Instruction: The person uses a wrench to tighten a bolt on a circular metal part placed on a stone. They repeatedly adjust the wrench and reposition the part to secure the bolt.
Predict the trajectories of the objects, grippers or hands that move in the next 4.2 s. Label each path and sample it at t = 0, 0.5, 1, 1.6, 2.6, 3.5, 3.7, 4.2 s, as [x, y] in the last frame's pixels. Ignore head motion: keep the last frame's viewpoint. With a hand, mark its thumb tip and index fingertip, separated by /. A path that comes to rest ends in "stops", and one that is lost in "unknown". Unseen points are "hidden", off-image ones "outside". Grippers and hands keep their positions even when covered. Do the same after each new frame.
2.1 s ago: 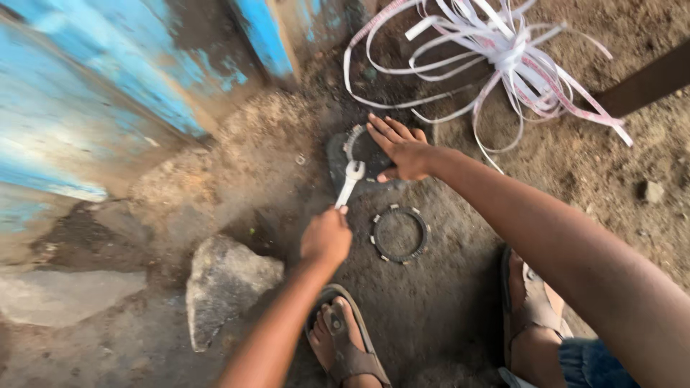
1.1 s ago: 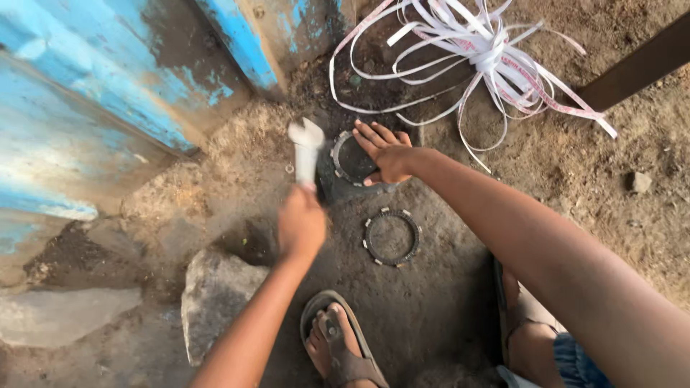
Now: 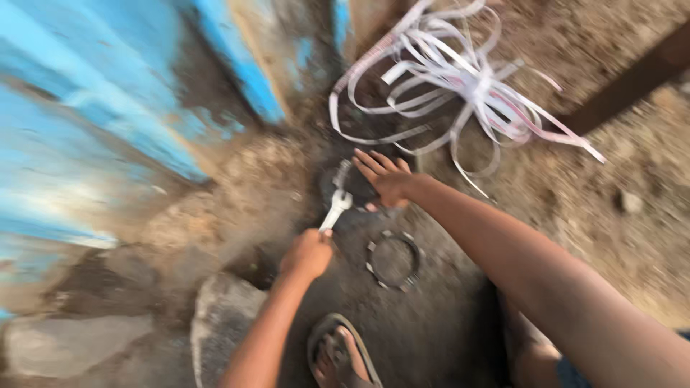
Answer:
silver open-ended wrench: [329, 223] [329, 227] [305, 198] [325, 202] [295, 189] [334, 216] [339, 228] [314, 221]
left hand: [327, 227]/[323, 237] [325, 231]/[318, 238] [317, 213]/[313, 227] [326, 210]/[323, 224] [298, 199]/[290, 204] [333, 227]/[331, 231] [338, 233]/[334, 238] [329, 233]/[329, 237]

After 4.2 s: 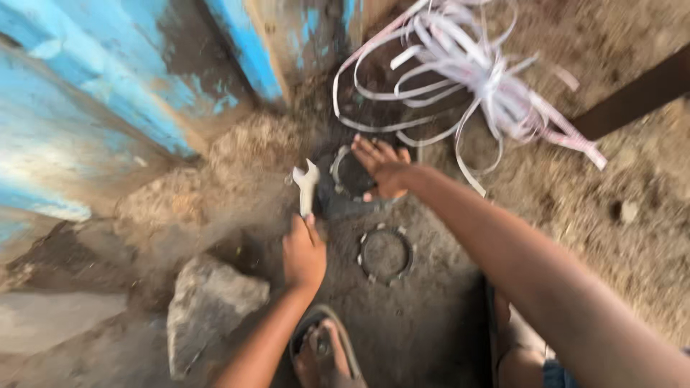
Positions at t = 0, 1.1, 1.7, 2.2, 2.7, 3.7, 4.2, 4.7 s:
silver open-ended wrench: [306, 208] [331, 212] [344, 181] [323, 195] [333, 196] [307, 198] [320, 194] [324, 214]
left hand: [320, 222]/[320, 226] [331, 222]/[327, 227] [345, 190]/[353, 200] [325, 203]/[334, 213] [333, 206]/[340, 215] [304, 217]/[302, 218] [313, 207]/[308, 214] [317, 226]/[314, 225]

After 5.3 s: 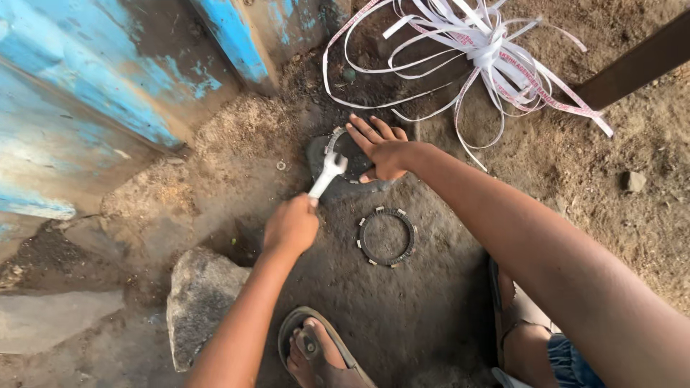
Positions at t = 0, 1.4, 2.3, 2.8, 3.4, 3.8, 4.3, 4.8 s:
silver open-ended wrench: [318, 190] [287, 147] [375, 158] [427, 139] [415, 171] [407, 155] [421, 139] [413, 112]
left hand: [311, 201]/[309, 200] [285, 153]/[273, 165] [359, 178]/[367, 162] [366, 166]/[341, 105] [373, 175]/[341, 115] [372, 180]/[340, 119] [372, 175]/[337, 118] [372, 173]/[335, 117]
right hand: [362, 181]/[348, 126] [362, 185]/[347, 128] [381, 186]/[380, 175] [435, 152]/[436, 167] [432, 172]/[439, 178] [417, 161]/[426, 168] [420, 140]/[422, 145] [412, 140]/[417, 144]

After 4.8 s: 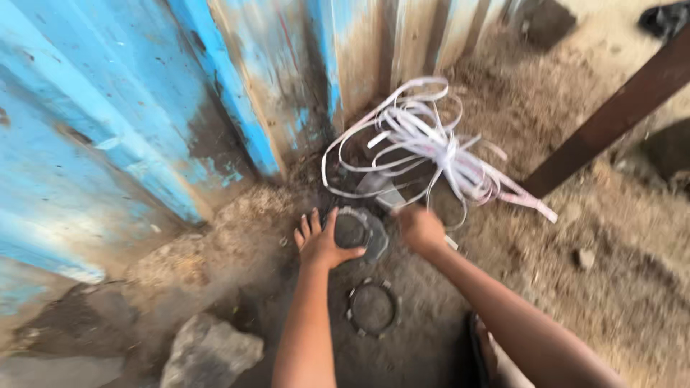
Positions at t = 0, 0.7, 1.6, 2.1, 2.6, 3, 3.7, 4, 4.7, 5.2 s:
silver open-ended wrench: [396, 204] [390, 227] [418, 199] [389, 227] [410, 203] [391, 226] [401, 185] [397, 213] [393, 244] [409, 210]
right hand: [396, 226]/[402, 230] [394, 231]/[407, 241] [403, 211]/[407, 230] [394, 225]/[406, 230] [407, 209]/[415, 227] [394, 229]/[401, 235] [401, 187]/[406, 210] [395, 225]/[404, 238] [398, 237]/[411, 247] [394, 236]/[407, 246]

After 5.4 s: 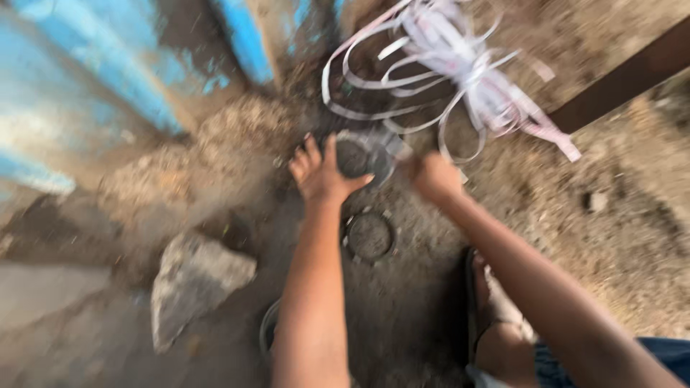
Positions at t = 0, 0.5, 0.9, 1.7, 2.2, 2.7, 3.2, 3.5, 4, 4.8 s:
silver open-ended wrench: [405, 156] [403, 168] [407, 150] [397, 170] [423, 119] [391, 178] [419, 122] [430, 119] [394, 175] [438, 117]
left hand: [369, 182]/[329, 133] [370, 180]/[333, 129] [367, 184]/[350, 121] [368, 187]/[349, 126] [367, 188]/[346, 127] [368, 187]/[342, 127] stops
right hand: [399, 159]/[415, 171] [400, 170]/[420, 183] [410, 157]/[413, 162] [393, 163]/[410, 175] [418, 132]/[418, 153] [390, 170]/[395, 175] [400, 142]/[409, 159] [409, 142]/[410, 146] [396, 170]/[397, 172] [409, 134]/[414, 147]

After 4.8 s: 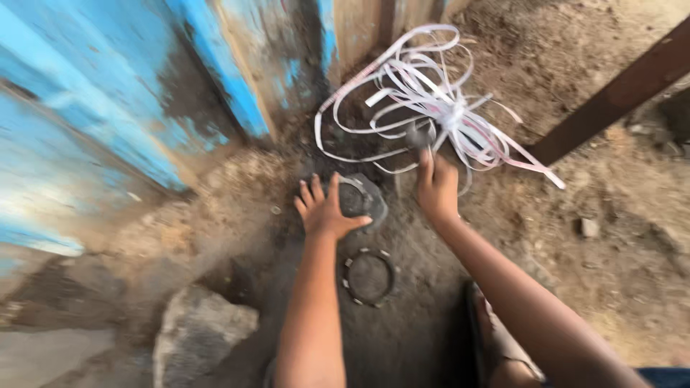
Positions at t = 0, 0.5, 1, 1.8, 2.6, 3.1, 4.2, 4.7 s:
silver open-ended wrench: [426, 156] [396, 204] [412, 172] [408, 191] [398, 195] [394, 175] [393, 199] [408, 138]
left hand: [369, 222]/[334, 173] [369, 223]/[334, 171] [368, 223]/[332, 171] [369, 220]/[327, 169] [361, 227]/[326, 172] [361, 226]/[327, 170] [357, 230]/[331, 172] [357, 230]/[331, 170]
right hand: [400, 175]/[406, 185] [391, 194]/[401, 205] [399, 177]/[404, 193] [405, 197]/[401, 190] [410, 202]/[413, 203] [394, 180]/[410, 188] [393, 199]/[411, 206] [400, 144]/[410, 162]

